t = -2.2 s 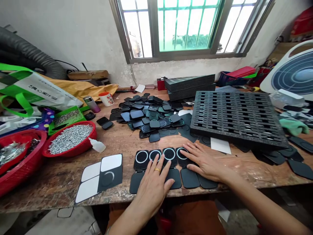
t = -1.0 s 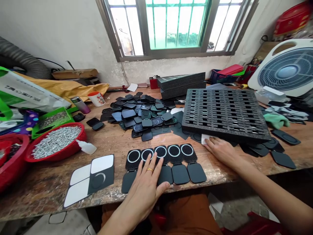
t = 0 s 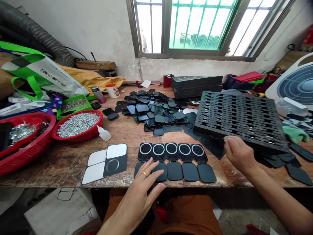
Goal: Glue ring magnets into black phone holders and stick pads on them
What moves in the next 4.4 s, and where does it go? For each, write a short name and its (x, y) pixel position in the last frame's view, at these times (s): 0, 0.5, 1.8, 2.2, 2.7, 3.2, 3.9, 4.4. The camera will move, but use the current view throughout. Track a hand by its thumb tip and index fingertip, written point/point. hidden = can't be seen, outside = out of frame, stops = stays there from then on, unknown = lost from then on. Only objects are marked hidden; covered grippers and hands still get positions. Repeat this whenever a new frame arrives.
white backing sheet for pads: (226, 138) (193, 176) (172, 161) (168, 171) (143, 181) (68, 169) stops
dark pad with embossed ring: hidden (187, 181) (144, 186) (144, 193) (105, 196) (32, 193) (139, 195) (124, 196)
dark pad with embossed ring: hidden (199, 161) hidden (173, 188) (157, 204) (163, 171) (166, 174) (174, 159)
left hand: (160, 184)/(164, 172) (182, 182)/(180, 166) (166, 168)/(168, 165) (169, 169)/(171, 180) (136, 173)/(137, 179) (53, 170)/(48, 169) (159, 177)/(157, 174) unknown
right hand: (225, 143)/(222, 141) (199, 151)/(197, 155) (168, 195)/(156, 186) (176, 176)/(167, 172) (179, 213)/(170, 219) (179, 168)/(175, 164) (173, 169)/(172, 161) (181, 156)/(184, 159)

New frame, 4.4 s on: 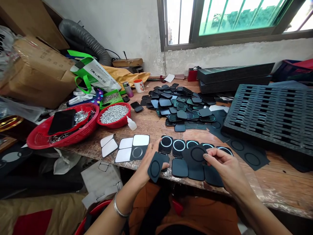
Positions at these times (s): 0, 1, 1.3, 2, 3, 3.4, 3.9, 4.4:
dark pad with embossed ring: (147, 178) (121, 173) (140, 180) (145, 178) (146, 178) (148, 180) (149, 181) (146, 185)
dark pad with embossed ring: (196, 156) (190, 155) (182, 164) (181, 167) (182, 166) (181, 165) (183, 165) (182, 168)
black hinged phone holder: (159, 155) (149, 162) (168, 179) (171, 178) (172, 178) (171, 177) (173, 177) (172, 180)
right hand: (205, 154)/(208, 159) (198, 152)/(198, 155) (191, 159)/(192, 163) (190, 161)/(191, 165) (190, 161)/(196, 167) (190, 161)/(194, 168) (191, 161)/(195, 168) (188, 168)/(196, 163)

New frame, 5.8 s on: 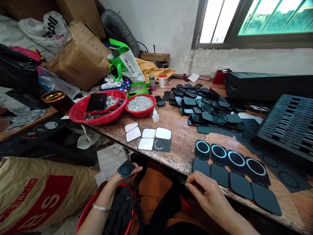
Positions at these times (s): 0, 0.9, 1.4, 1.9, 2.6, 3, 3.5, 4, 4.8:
white two-panel backing strip: (162, 139) (191, 147) (191, 160) (162, 143) (135, 126) stops
dark pad with embossed ring: (126, 169) (161, 166) (160, 174) (171, 165) (180, 156) (169, 161) (174, 166) stops
dark pad with embossed ring: (161, 145) (186, 158) (203, 156) (220, 154) (220, 151) (209, 164) stops
black hinged phone holder: (202, 158) (202, 158) (202, 158) (202, 158) (197, 155) (196, 168) (201, 172) stops
left hand: (145, 165)/(141, 171) (188, 158)/(191, 154) (187, 161)/(183, 173) unknown
right hand: (190, 183)/(189, 189) (206, 164)/(199, 154) (199, 179)/(193, 183) (232, 161)/(239, 158) (233, 154)/(231, 158) (225, 162)/(226, 168) stops

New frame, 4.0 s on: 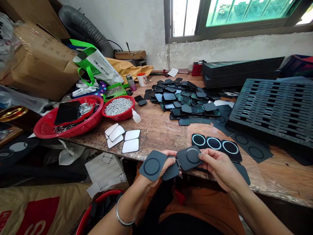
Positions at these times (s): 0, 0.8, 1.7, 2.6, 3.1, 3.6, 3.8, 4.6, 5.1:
dark pad with embossed ring: (153, 165) (153, 165) (154, 165) (152, 168) (141, 179) (103, 189) (108, 188) (156, 177) (205, 153)
dark pad with embossed ring: (189, 157) (189, 157) (188, 156) (186, 155) (181, 169) hidden hidden hidden hidden
black hinged phone holder: (179, 165) (178, 165) (177, 164) (179, 162) (166, 174) (113, 188) hidden hidden hidden
left hand: (179, 158)/(180, 155) (179, 157)/(180, 155) (180, 156)/(178, 155) (178, 156)/(176, 153) (172, 168)/(175, 170) (122, 177)/(123, 178) unknown
right hand: (198, 153)/(201, 159) (198, 153)/(202, 158) (196, 153)/(201, 158) (195, 151)/(200, 160) (185, 157)/(189, 167) (186, 174)/(191, 185) (183, 178)/(188, 188) (167, 195)/(151, 190) (223, 174)/(214, 173)

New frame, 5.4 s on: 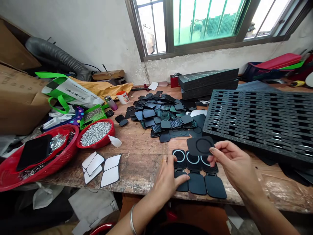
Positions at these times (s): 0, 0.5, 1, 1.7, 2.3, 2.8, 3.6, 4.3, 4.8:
dark pad with embossed ring: (201, 146) (190, 152) (171, 159) (167, 168) (166, 171) stops
black hinged phone holder: (180, 170) (172, 171) (160, 173) (154, 183) stops
left hand: (184, 176)/(178, 162) (170, 170)/(163, 151) (161, 160)/(164, 159) (157, 186)/(166, 168) (155, 185)/(166, 168) (156, 185)/(168, 168) (156, 185)/(168, 168) (159, 179)/(168, 167) unknown
right hand: (210, 151)/(214, 151) (197, 147)/(201, 153) (178, 151)/(178, 156) (173, 160)/(174, 164) (172, 162)/(173, 165) (171, 164)/(173, 169) (171, 165)/(176, 169) stops

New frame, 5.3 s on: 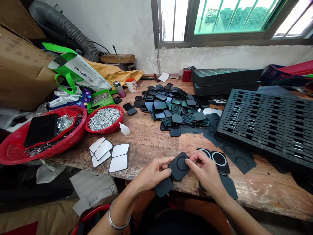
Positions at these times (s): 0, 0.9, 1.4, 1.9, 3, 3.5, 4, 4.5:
dark pad with embossed ring: (179, 166) (109, 204) hidden hidden hidden hidden hidden hidden
black hinged phone holder: (171, 178) (99, 219) hidden hidden hidden hidden hidden hidden
black hinged phone holder: hidden hidden hidden hidden (173, 124) (158, 111) (153, 131) (156, 158)
black hinged phone holder: hidden hidden hidden hidden hidden (184, 115) (185, 118) (177, 161)
left hand: (177, 173)/(182, 160) (105, 214)/(111, 205) unknown
right hand: (186, 160)/(191, 164) (178, 179)/(178, 186) (171, 193)/(172, 199) (211, 158)/(209, 161) (196, 129)/(192, 127) (190, 120)/(185, 114) (190, 119)/(188, 113) (182, 152)/(181, 138)

